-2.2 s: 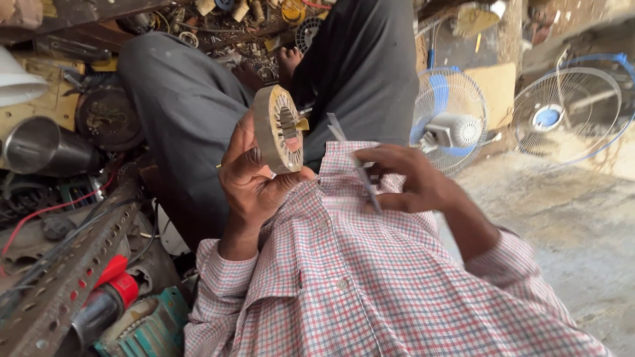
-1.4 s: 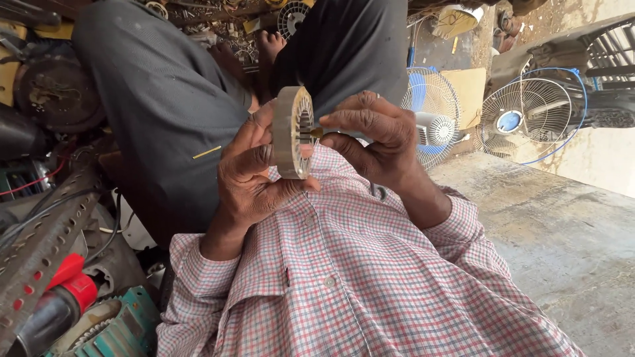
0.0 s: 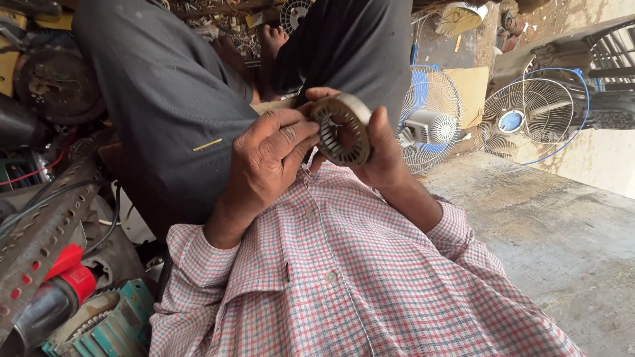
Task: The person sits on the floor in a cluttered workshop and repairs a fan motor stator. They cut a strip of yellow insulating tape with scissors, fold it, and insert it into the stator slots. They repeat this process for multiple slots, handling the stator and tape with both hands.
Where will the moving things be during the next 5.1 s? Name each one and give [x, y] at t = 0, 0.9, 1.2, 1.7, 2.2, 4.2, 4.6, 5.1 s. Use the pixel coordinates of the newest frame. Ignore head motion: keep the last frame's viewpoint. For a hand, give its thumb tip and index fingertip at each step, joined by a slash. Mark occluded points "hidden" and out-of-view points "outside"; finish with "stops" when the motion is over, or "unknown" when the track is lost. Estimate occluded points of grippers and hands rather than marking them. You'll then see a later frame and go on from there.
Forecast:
slotted metal stator ring: [341, 130] [378, 98] stops
grey-handled scissors: hidden [364, 153] [364, 154] [361, 154] [321, 152] [364, 161] hidden hidden
short yellow tape piece: [322, 123] [296, 129] [300, 128] [305, 122] [310, 118] hidden hidden [320, 118]
left hand: [316, 137]/[313, 121] [291, 131]/[283, 125] [294, 127]/[284, 111] [300, 118]/[289, 106] [303, 115]/[292, 103] outside [324, 126]/[328, 105] [310, 120]/[308, 117]
right hand: [393, 104]/[315, 90] [366, 166]/[368, 145] [367, 176]/[367, 149] [355, 192]/[349, 151] [326, 202]/[314, 146] [375, 166]/[369, 141] [337, 107]/[317, 103] [323, 128]/[319, 116]

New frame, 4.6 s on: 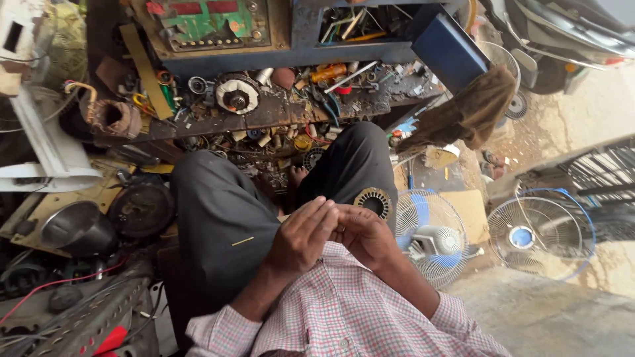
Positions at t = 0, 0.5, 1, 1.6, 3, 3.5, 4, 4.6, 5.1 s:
short yellow tape piece: hidden [330, 220] [331, 224] [328, 226] [328, 220] [323, 225] [325, 233] hidden hidden
left hand: [332, 223]/[334, 207] [322, 220]/[320, 217] [329, 227]/[327, 220] [327, 228]/[324, 226] [323, 220]/[324, 216] [322, 224]/[319, 219] [322, 232]/[321, 231] [325, 236]/[322, 235] [322, 230]/[317, 229]
right hand: [343, 213]/[328, 211] [333, 228]/[330, 220] [338, 228]/[336, 223] [333, 231]/[331, 226] [333, 225]/[332, 225] [330, 229]/[328, 223] [331, 237]/[327, 233] [334, 239]/[332, 235] [335, 230]/[334, 227]

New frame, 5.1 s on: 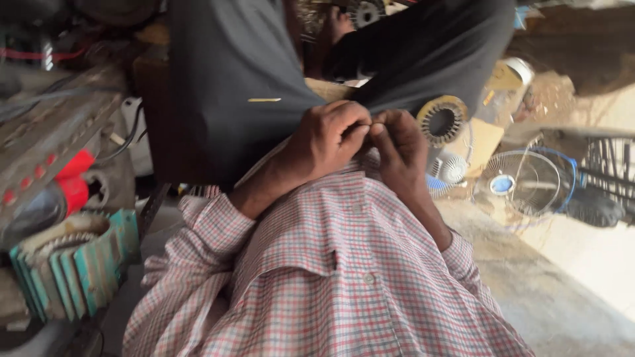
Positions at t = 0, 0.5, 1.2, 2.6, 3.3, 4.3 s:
left hand: [369, 125]/[364, 121] [379, 130]/[372, 124] [370, 115]/[361, 112] [372, 127]/[369, 121] [362, 124]/[359, 123] [378, 136]/[388, 123]
right hand: [377, 128]/[377, 123] [384, 124]/[381, 118] [376, 117]/[376, 114] [385, 130]/[390, 117] [374, 132]/[377, 125] [382, 137]/[389, 132]

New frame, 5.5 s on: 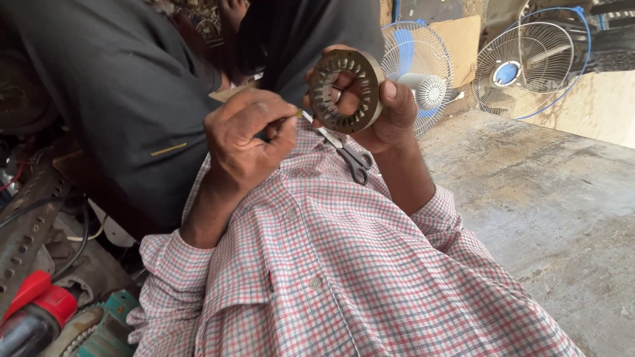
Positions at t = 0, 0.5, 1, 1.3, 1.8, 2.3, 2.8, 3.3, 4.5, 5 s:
slotted metal stator ring: [345, 91] [321, 107] [323, 106] [316, 111] [318, 107] [310, 107] [262, 84] [270, 97] [344, 97] [350, 91]
left hand: [292, 115]/[289, 110] [293, 109]/[289, 103] [291, 110]/[284, 109] [291, 107]/[285, 105] [290, 116]/[280, 102] [286, 103]/[276, 104] [283, 126]/[266, 98] [295, 141]/[278, 110] outside [177, 149]/[166, 147]
right hand: [389, 91]/[332, 53] [346, 130]/[316, 59] [354, 121]/[314, 58] [343, 126]/[310, 69] [348, 121]/[313, 63] [338, 119]/[303, 58] [303, 84]/[289, 47] [299, 91]/[292, 60] [374, 64]/[335, 53] [385, 56]/[338, 47]

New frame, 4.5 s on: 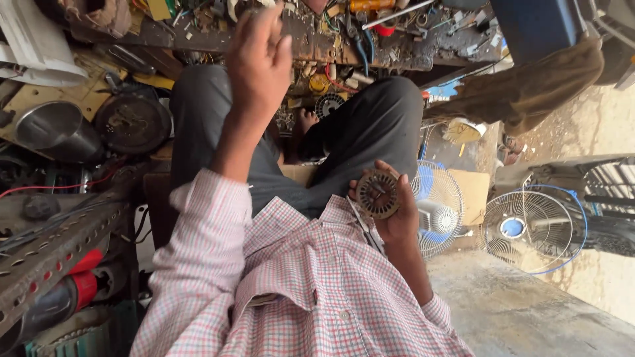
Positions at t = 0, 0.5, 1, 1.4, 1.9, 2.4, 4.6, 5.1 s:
slotted metal stator ring: [378, 194] [380, 192] [379, 191] [382, 199] [382, 203] [394, 197] [351, 188] [283, 173]
left hand: [292, 34]/[282, 5] [243, 193]/[236, 189] [287, 83]/[292, 61] [212, 161]/[205, 156] [118, 316]/[115, 277] [96, 269]/[76, 251] unknown
right hand: [406, 177]/[378, 163] [415, 174]/[382, 160] [410, 174]/[381, 162] [414, 186]/[381, 167] [415, 182]/[378, 170] [434, 176]/[393, 161] [389, 175]/[346, 170] [299, 205]/[294, 134]

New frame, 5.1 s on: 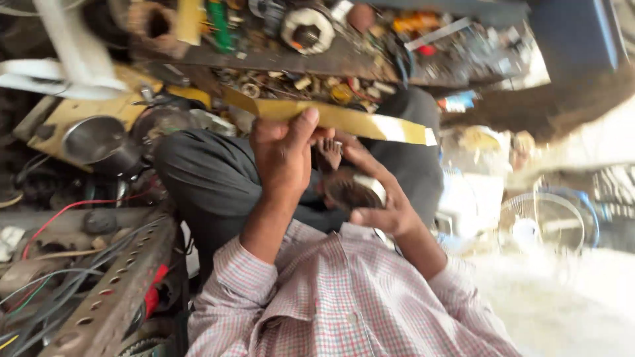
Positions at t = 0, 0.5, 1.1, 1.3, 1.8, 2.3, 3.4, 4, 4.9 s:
slotted metal stator ring: [354, 191] [436, 204] [419, 217] [407, 218] [413, 215] stops
grey-handled scissors: [406, 245] [406, 245] [406, 245] [406, 245] [399, 247] [413, 249] [390, 227] [383, 226] [401, 230]
long yellow tape strip: [332, 116] [404, 166] [416, 165] [439, 197] [418, 196] [420, 181] [424, 183] [421, 185] hidden
left hand: [311, 108]/[312, 105] [338, 150]/[342, 146] [384, 166]/[388, 159] [393, 190]/[394, 184] [386, 191]/[388, 183] [384, 182]/[382, 177] [380, 184]/[377, 180] [384, 188]/[384, 173] unknown
right hand: [362, 220]/[353, 151] [425, 213]/[422, 165] [382, 228]/[422, 189] [374, 232]/[407, 198] [403, 276]/[402, 259] [412, 290]/[397, 245] [383, 265]/[372, 224] [373, 261]/[365, 227] [392, 261]/[387, 228]

